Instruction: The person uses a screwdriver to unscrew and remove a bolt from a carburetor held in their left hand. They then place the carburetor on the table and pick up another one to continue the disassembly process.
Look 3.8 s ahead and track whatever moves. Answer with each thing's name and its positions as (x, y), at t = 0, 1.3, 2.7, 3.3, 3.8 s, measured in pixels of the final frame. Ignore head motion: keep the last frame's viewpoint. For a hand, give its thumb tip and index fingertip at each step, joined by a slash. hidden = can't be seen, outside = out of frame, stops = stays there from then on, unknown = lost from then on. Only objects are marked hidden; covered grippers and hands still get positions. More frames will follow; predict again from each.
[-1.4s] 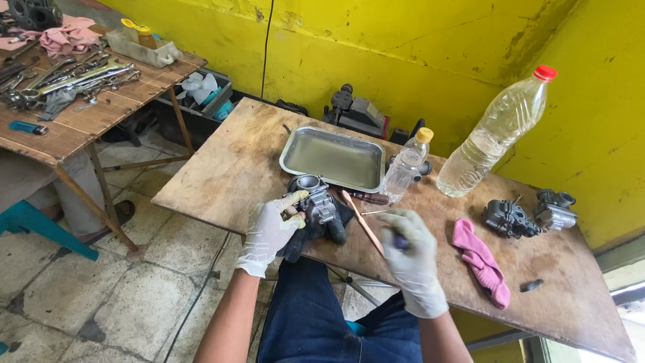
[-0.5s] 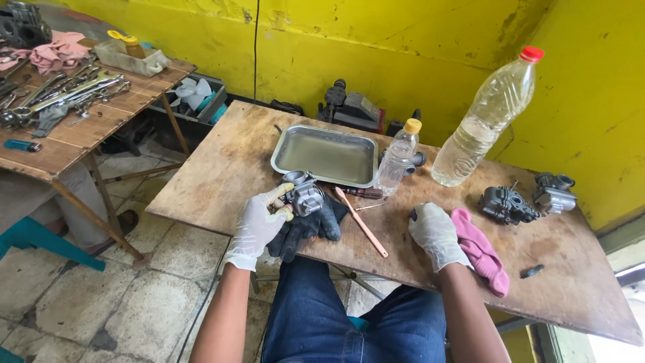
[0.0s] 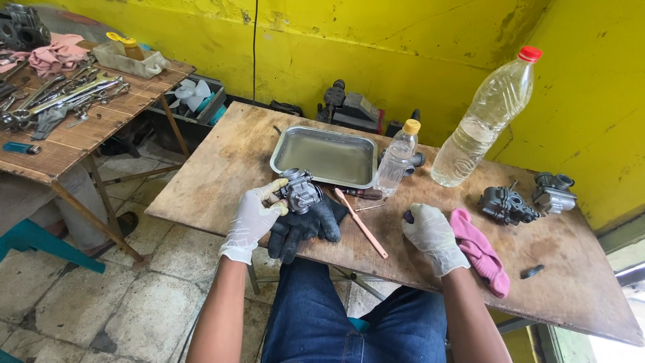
purple and red screwdriver: (409, 217) (319, 254) (314, 250) stops
right hand: (407, 221)/(411, 219) (312, 215)/(311, 216) (308, 210)/(312, 211) stops

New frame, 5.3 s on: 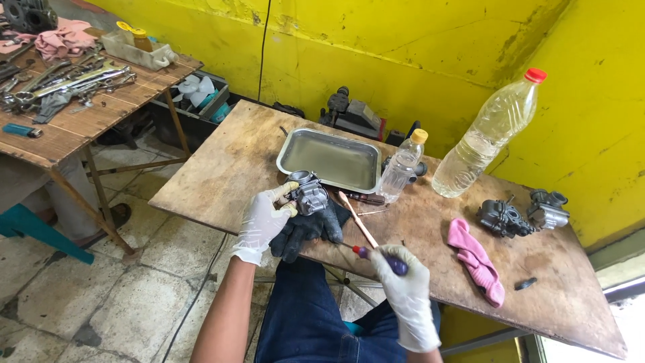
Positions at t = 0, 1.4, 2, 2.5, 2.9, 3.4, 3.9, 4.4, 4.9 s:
purple and red screwdriver: (371, 255) (339, 244) (345, 239) (345, 243) stops
left hand: (293, 206)/(298, 184) (294, 208)/(300, 185) (296, 209)/(300, 186) (297, 210)/(302, 186) (298, 211)/(302, 188) (298, 209)/(303, 188) (298, 209)/(303, 187) (301, 210)/(305, 189) (303, 214)/(308, 193)
right hand: (370, 255)/(374, 253) (348, 265)/(342, 244) (352, 257)/(358, 242) (352, 264)/(366, 253) (353, 262)/(366, 264) (348, 269)/(362, 257) (352, 266)/(370, 252) (355, 270)/(367, 260) (354, 272)/(364, 264)

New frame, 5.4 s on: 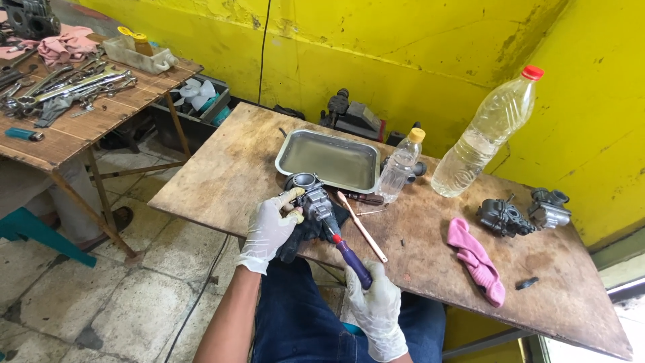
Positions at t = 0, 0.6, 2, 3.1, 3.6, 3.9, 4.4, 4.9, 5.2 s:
purple and red screwdriver: (343, 247) (342, 248) (344, 245) (343, 241) (346, 240) (342, 241) (342, 240) (353, 232) (347, 229)
right hand: (347, 272)/(363, 267) (346, 269)/(361, 260) (352, 257)/(357, 259) (354, 264)/(367, 254) (360, 262)/(369, 245) (353, 264)/(365, 249) (351, 264)/(363, 248) (362, 258)/(374, 242) (356, 255)/(368, 237)

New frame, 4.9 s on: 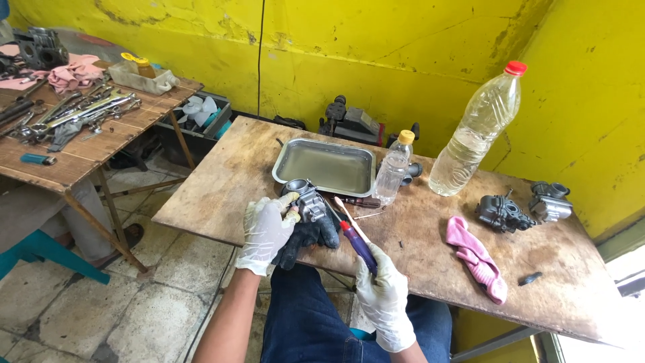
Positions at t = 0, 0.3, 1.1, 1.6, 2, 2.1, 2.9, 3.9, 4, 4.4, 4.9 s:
silver metal carburetor: (305, 202) (306, 201) (308, 204) (309, 206) (309, 207) (310, 206) (310, 196) (315, 208) stops
purple and red screwdriver: (351, 234) (345, 231) (349, 231) (350, 238) (351, 240) (352, 240) (353, 240) (364, 253) (363, 253) (360, 257) (359, 256)
left hand: (295, 210)/(297, 195) (296, 211)/(297, 195) (298, 215)/(302, 200) (300, 217)/(302, 202) (301, 220)/(304, 204) (301, 220)/(304, 202) (300, 212)/(312, 170) (303, 221)/(320, 193) stops
right hand: (361, 260)/(371, 243) (355, 256)/(366, 238) (358, 254)/(367, 242) (366, 254)/(364, 260) (358, 259)/(363, 242) (363, 261)/(359, 242) (359, 259)/(369, 245) (378, 261)/(374, 262) (370, 271)/(375, 257) (369, 279)/(378, 257) (364, 273)/(373, 261)

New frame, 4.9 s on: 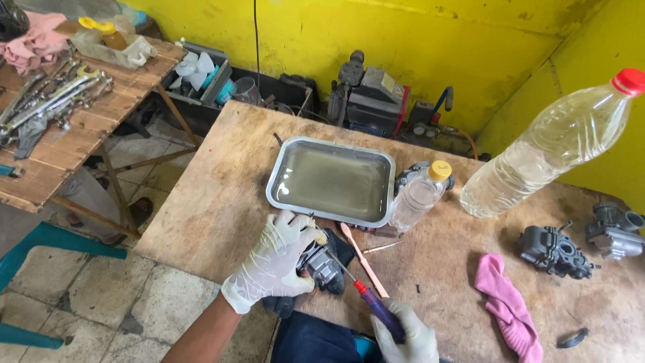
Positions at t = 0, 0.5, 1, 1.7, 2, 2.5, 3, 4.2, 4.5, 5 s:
right hand: (373, 320)/(384, 303) (371, 320)/(378, 306) (376, 313)/(388, 292) (376, 313)/(383, 305) (373, 312)/(378, 296) (374, 313)/(382, 293) (369, 308)/(378, 289) (369, 315)/(377, 299) (370, 313)/(370, 295) (372, 318)/(375, 294)

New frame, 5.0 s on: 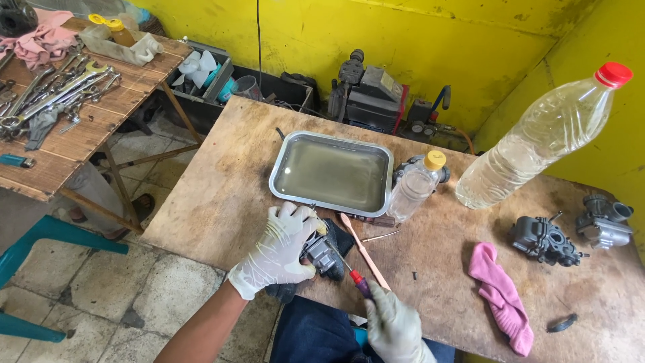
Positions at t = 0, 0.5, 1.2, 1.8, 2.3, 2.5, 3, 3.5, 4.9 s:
silver metal carburetor: (317, 250) (318, 250) (314, 254) (316, 253) (316, 248) (315, 249) (316, 249) (304, 237) (296, 226)
purple and red screwdriver: (362, 284) (366, 283) (366, 287) (364, 286) (363, 281) (366, 278) (365, 278) (376, 287) (339, 277)
left hand: (303, 267)/(321, 233) (303, 265)/(319, 231) (301, 265)/(333, 250) (302, 264)/(332, 246) (303, 263)/(332, 232) (303, 263)/(327, 235) (306, 262)/(326, 236) (297, 252)/(319, 226) (288, 245)/(310, 217)
right hand: (369, 304)/(372, 280) (370, 302)/(377, 287) (377, 296)/(376, 289) (373, 306)/(386, 297) (371, 310)/(372, 289) (371, 307)/(386, 293) (376, 301)/(392, 293) (389, 307)/(402, 303) (349, 302)/(355, 290)

